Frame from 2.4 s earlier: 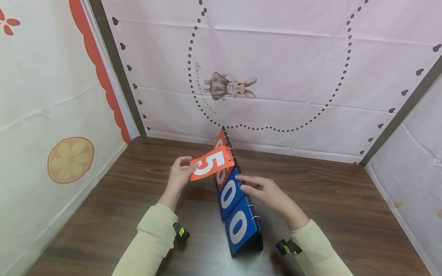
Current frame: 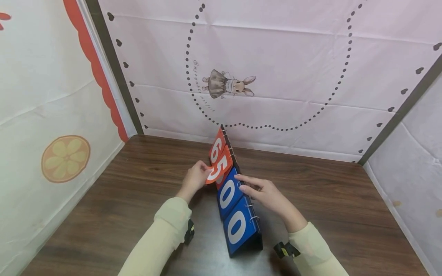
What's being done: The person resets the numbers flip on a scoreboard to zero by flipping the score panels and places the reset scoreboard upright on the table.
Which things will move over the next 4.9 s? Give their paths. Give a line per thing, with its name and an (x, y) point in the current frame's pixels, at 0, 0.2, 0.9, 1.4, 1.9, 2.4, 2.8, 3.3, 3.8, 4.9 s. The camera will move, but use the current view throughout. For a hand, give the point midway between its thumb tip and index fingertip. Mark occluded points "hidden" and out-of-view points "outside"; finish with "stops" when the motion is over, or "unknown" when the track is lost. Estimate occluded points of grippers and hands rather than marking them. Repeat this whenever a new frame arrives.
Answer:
red number 5 flip card: (220, 168) (220, 167) (222, 170) (219, 177) stops
red number 4 flip card: hidden hidden hidden hidden (240, 169) (246, 167) (244, 165) (240, 163) (247, 151) (241, 143)
left hand: (202, 169) (202, 169) (205, 169) (229, 151) (229, 153) (229, 154) (228, 153) (228, 153) (228, 153) (225, 142)
right hand: (229, 181) (229, 181) (231, 180) (240, 171) (236, 175) (249, 167) (245, 164) (238, 167) (252, 152) (242, 154)

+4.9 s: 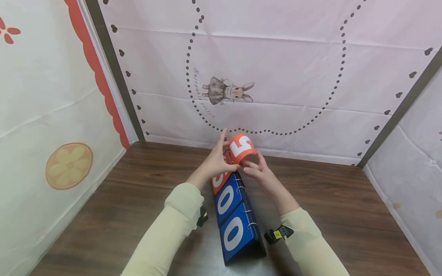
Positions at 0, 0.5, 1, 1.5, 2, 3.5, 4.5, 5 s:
red number 4 flip card: (241, 147) (224, 151) (221, 151) (222, 148) (223, 148) (212, 170) (222, 175) (219, 182)
left hand: (225, 146) (217, 148) (216, 149) (216, 149) (215, 141) (189, 172) (206, 179) (218, 151)
right hand: (242, 158) (233, 165) (227, 181) (227, 180) (227, 180) (227, 179) (226, 180) (233, 172)

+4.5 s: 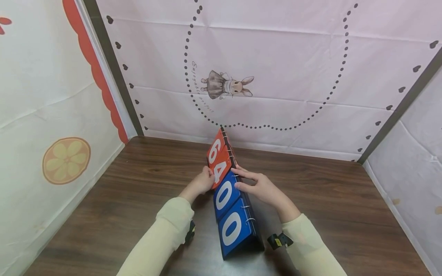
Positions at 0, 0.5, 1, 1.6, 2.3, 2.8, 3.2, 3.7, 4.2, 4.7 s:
red number 3 flip card: hidden hidden (239, 170) (238, 170) (241, 162) (245, 145) (215, 139) (206, 148) (206, 154) (210, 166)
left hand: (205, 174) (217, 147) (227, 151) (227, 151) (227, 150) (228, 151) (220, 143) (214, 146) (195, 150) (188, 163)
right hand: (225, 176) (232, 168) (235, 171) (231, 174) (238, 162) (253, 144) (242, 139) (224, 159) (225, 160) (226, 163)

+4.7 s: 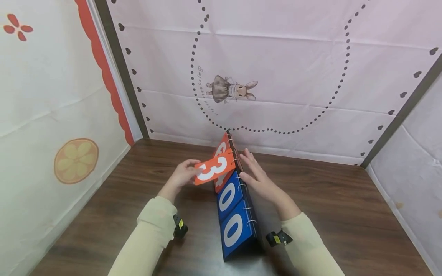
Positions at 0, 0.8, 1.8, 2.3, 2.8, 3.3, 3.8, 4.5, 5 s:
red number 3 flip card: (214, 167) (223, 171) (223, 177) stops
red number 2 flip card: hidden hidden hidden (242, 171) (242, 167) (243, 164) (243, 161) (249, 140) (242, 139)
left hand: (193, 164) (206, 172) (231, 151) (232, 155) (233, 155) (234, 155) (235, 156) (232, 153) (228, 148)
right hand: (230, 164) (235, 196) (240, 177) (238, 176) (242, 171) (253, 162) (244, 163) (266, 154) (232, 167)

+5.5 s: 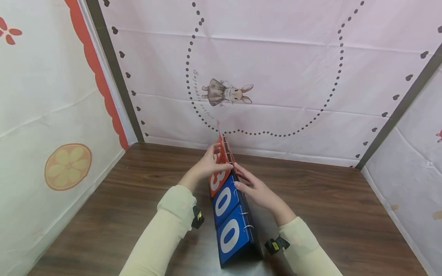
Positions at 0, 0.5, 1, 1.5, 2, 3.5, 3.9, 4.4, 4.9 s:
red number 2 flip card: (222, 143) (210, 146) (208, 148) (207, 165) (211, 168) (219, 175) (219, 183) stops
left hand: (217, 153) (203, 144) (190, 142) (187, 164) (192, 172) (204, 179) (206, 163) (227, 159) (228, 159)
right hand: (227, 173) (224, 174) (224, 174) (224, 174) (224, 174) (224, 173) (224, 173) (235, 168) (234, 173)

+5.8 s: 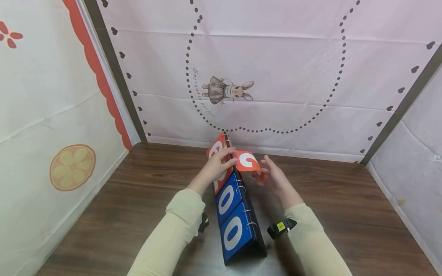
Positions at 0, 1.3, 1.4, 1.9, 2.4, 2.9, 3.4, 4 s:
red number 1 flip card: (249, 163) (255, 160) (255, 161) (251, 144) (246, 139) (222, 139) (209, 154) (214, 170)
left hand: (228, 155) (228, 156) (228, 157) (228, 155) (227, 147) (217, 139) (189, 130) (195, 162)
right hand: (254, 158) (232, 170) (231, 169) (225, 160) (225, 160) (223, 162) (219, 167) (234, 165)

